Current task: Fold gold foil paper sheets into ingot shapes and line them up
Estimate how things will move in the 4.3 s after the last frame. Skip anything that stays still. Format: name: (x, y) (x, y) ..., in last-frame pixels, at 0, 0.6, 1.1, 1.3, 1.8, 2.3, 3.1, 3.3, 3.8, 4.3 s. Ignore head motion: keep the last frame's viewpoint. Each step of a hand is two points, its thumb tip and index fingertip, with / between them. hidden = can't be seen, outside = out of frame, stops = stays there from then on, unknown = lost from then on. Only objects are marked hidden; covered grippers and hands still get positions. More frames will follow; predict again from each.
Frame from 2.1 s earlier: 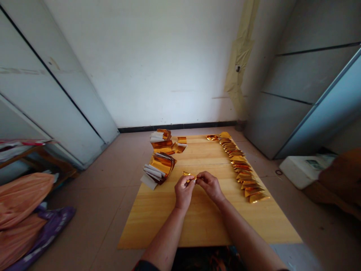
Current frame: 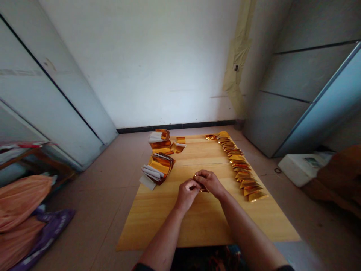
left hand: (199, 188)/(200, 189) (200, 183)/(196, 179) (200, 184)/(197, 178) (198, 181)/(195, 174) (193, 184)/(196, 183) (191, 186)/(195, 187) (189, 188)/(195, 186) (193, 191)/(194, 186) (193, 187)/(194, 186) (192, 185)/(192, 186)
right hand: (195, 177)/(195, 178) (197, 174)/(198, 177) (201, 174)/(203, 177) (202, 173)/(204, 176) (205, 184)/(203, 184) (202, 183)/(200, 186) (206, 185)/(202, 184) (206, 184)/(203, 184) (203, 187)/(201, 186) (198, 185)/(200, 186)

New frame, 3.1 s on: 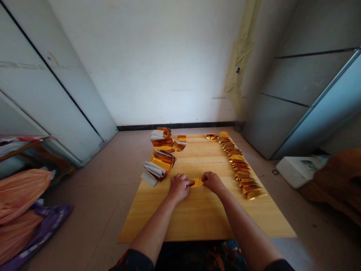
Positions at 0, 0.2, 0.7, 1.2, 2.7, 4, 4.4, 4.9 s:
folded gold foil paper ingot: (197, 182) (197, 182) (197, 181) (195, 180) (193, 176) (195, 175) stops
left hand: (189, 185)/(195, 183) (193, 189)/(194, 183) (193, 184)/(194, 184) (192, 182)/(192, 184) (191, 179)/(190, 166) (194, 172)/(192, 171) stops
right hand: (206, 183)/(202, 182) (206, 181)/(203, 182) (203, 184)/(201, 183) (199, 182)/(200, 184) (199, 175)/(199, 178) (199, 179)/(195, 172) (199, 175)/(196, 177) (203, 180)/(200, 171)

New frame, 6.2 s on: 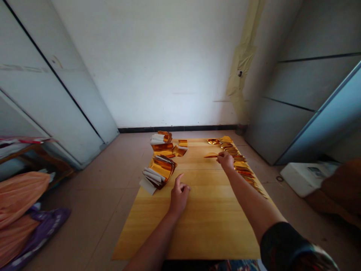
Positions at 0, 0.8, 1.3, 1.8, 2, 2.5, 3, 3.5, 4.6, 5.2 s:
folded gold foil paper ingot: (212, 156) (213, 144) (213, 145) (208, 146) (201, 157) (191, 175) (190, 177) (193, 184) stops
left hand: (187, 187)/(183, 174) (189, 188)/(186, 180) (189, 189)/(187, 180) (188, 189)/(186, 180) (187, 184)/(185, 177) (194, 178)/(191, 173) (194, 181)/(191, 176) (193, 184)/(194, 180) (189, 182)/(192, 187) (192, 182)/(195, 192)
right hand: (218, 158)/(218, 156) (220, 148)/(220, 146) (218, 148)/(217, 144) (212, 149)/(211, 150) (205, 159)/(205, 160) (193, 179)/(193, 183) (192, 188)/(188, 182) (195, 177)/(194, 177) (196, 193)/(193, 187) (196, 192)/(193, 189)

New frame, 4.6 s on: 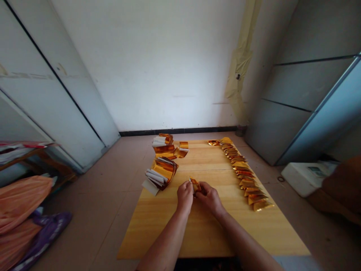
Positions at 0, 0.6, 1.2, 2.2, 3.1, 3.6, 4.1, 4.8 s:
left hand: (191, 182)/(194, 187) (194, 182)/(197, 192) (192, 182)/(195, 185) (198, 186)/(196, 184) (198, 188)/(194, 187) (198, 192)/(195, 189) (197, 195)/(195, 190) (198, 189)/(191, 178)
right hand: (198, 193)/(195, 187) (198, 192)/(195, 189) (199, 191)/(200, 192) (204, 188)/(202, 193) (201, 192)/(202, 194) (203, 192)/(202, 195) (204, 187)/(203, 193) (203, 186)/(202, 191)

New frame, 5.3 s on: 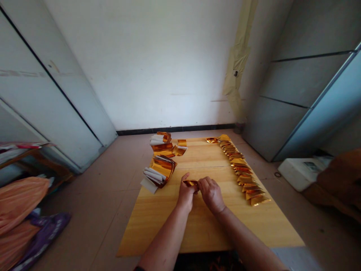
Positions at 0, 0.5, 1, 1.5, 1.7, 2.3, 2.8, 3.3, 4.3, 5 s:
left hand: (198, 186)/(189, 174) (197, 184)/(186, 172) (196, 181)/(188, 172) (197, 183)/(188, 172) (197, 184)/(188, 172) (196, 183)/(189, 174) (195, 183)/(188, 174) (188, 188)/(189, 186) (186, 188)/(185, 177) (188, 187)/(190, 187)
right hand: (200, 183)/(199, 188) (198, 182)/(197, 184) (200, 184)/(199, 180) (199, 182)/(197, 181) (199, 182)/(196, 183) (200, 185)/(200, 178) (200, 182)/(198, 178) (202, 184)/(199, 181) (205, 189)/(201, 182) (205, 190)/(200, 184)

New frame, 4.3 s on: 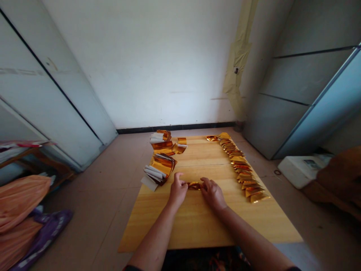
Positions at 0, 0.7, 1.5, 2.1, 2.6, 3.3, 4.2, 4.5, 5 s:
left hand: (186, 186)/(185, 174) (188, 184)/(189, 185) (188, 185)/(191, 181) (188, 187)/(191, 187) (192, 185)/(191, 187) (189, 185)/(190, 184) (190, 181)/(191, 184) (190, 180)/(193, 178) (191, 179)/(195, 173)
right hand: (205, 187)/(201, 180) (204, 187)/(200, 181) (204, 185)/(200, 181) (200, 188)/(201, 190) (201, 186)/(202, 188) (202, 183)/(202, 185) (201, 181)/(201, 184) stops

